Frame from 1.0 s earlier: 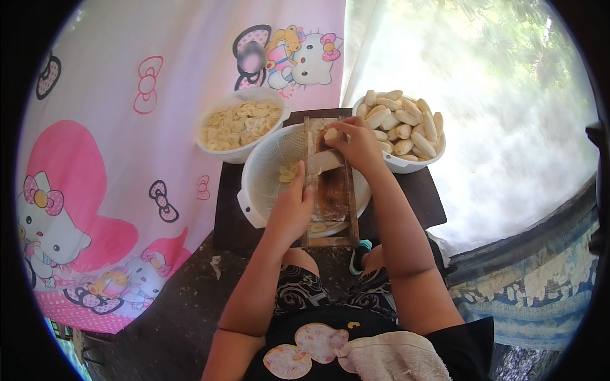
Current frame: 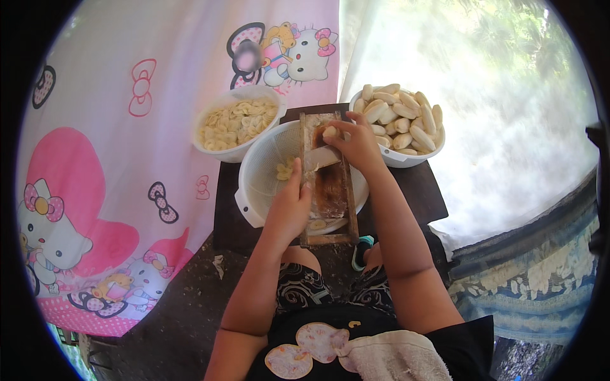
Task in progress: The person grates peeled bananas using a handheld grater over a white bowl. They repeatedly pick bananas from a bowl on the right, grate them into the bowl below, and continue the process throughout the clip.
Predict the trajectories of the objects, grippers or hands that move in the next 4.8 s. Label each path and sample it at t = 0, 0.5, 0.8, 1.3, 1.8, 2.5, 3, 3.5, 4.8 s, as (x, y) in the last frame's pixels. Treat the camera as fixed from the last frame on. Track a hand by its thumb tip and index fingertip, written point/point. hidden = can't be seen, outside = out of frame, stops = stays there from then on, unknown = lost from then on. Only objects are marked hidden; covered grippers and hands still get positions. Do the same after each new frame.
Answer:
peeled banana: (330, 133) (328, 141) (330, 148) (331, 141) (329, 143) (337, 186) (337, 185) (334, 142) (337, 178)
right hand: (330, 142)/(330, 124) (326, 149)/(327, 130) (327, 155)/(328, 139) (330, 147)/(332, 131) (326, 149)/(327, 135) (335, 189)/(336, 173) (334, 187)/(334, 172) (330, 149)/(329, 135) (333, 180)/(334, 168)

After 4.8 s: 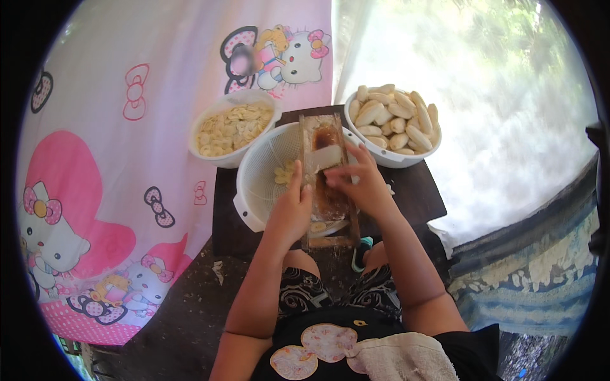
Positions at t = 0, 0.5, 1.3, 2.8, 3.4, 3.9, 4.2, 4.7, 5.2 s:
peeled banana: (369, 113) (369, 113) (369, 113) (369, 113) (317, 131) (328, 140) (337, 165) (336, 173) (337, 177)
right hand: (329, 181)/(330, 169) (328, 177)/(329, 167) (335, 222)/(325, 205) (378, 118)/(370, 104) (314, 138)/(317, 113) (326, 151)/(330, 121) (333, 174)/(340, 140) (332, 181)/(339, 146) (331, 184)/(339, 152)

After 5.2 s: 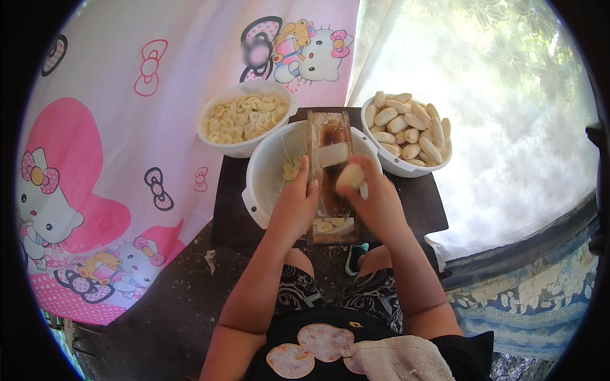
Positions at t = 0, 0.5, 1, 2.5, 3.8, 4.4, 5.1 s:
peeled banana: (350, 178) (347, 183) (343, 184) (344, 187) (334, 119) (335, 139) (338, 179)
right hand: (342, 185)/(353, 154) (342, 188)/(354, 161) (336, 191)/(345, 160) (336, 190)/(345, 163) (328, 127)/(337, 110) (331, 149)/(341, 128) (338, 187)/(347, 163)

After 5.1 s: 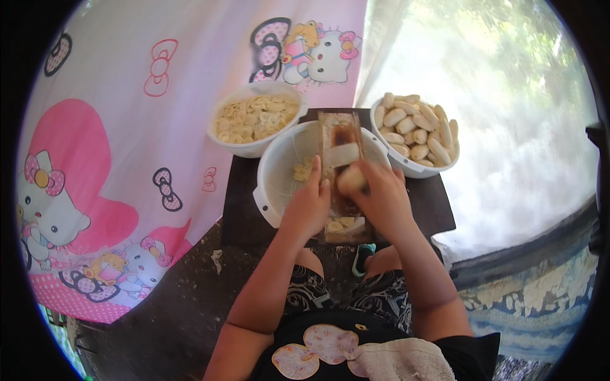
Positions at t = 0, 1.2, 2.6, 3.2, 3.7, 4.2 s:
peeled banana: (351, 180) (352, 190) (347, 166) (350, 196) (345, 194) (344, 194)
right hand: (350, 188)/(358, 164) (354, 198)/(354, 174) (348, 176)/(349, 155) (353, 199)/(354, 176) (349, 198)/(348, 177) (348, 201)/(344, 177)

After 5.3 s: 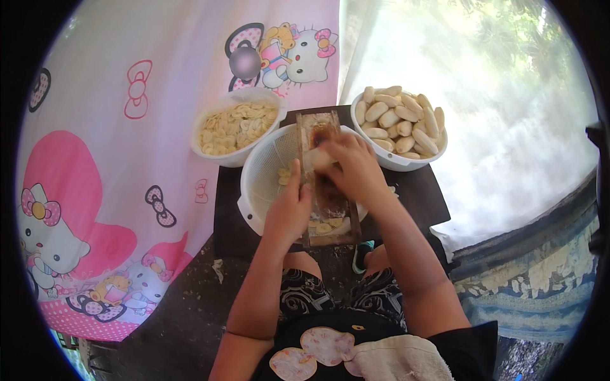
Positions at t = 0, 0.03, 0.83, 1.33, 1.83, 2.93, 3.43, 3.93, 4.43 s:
peeled banana: (323, 158) (320, 147) (333, 189) (323, 136) (320, 140) (322, 134) stops
right hand: (329, 169)/(327, 151) (325, 154)/(325, 138) (341, 196)/(338, 177) (322, 145)/(322, 127) (321, 149)/(319, 131) (321, 140)/(321, 125) (323, 147)/(324, 130) (325, 148)/(324, 131) (320, 142)/(321, 125)

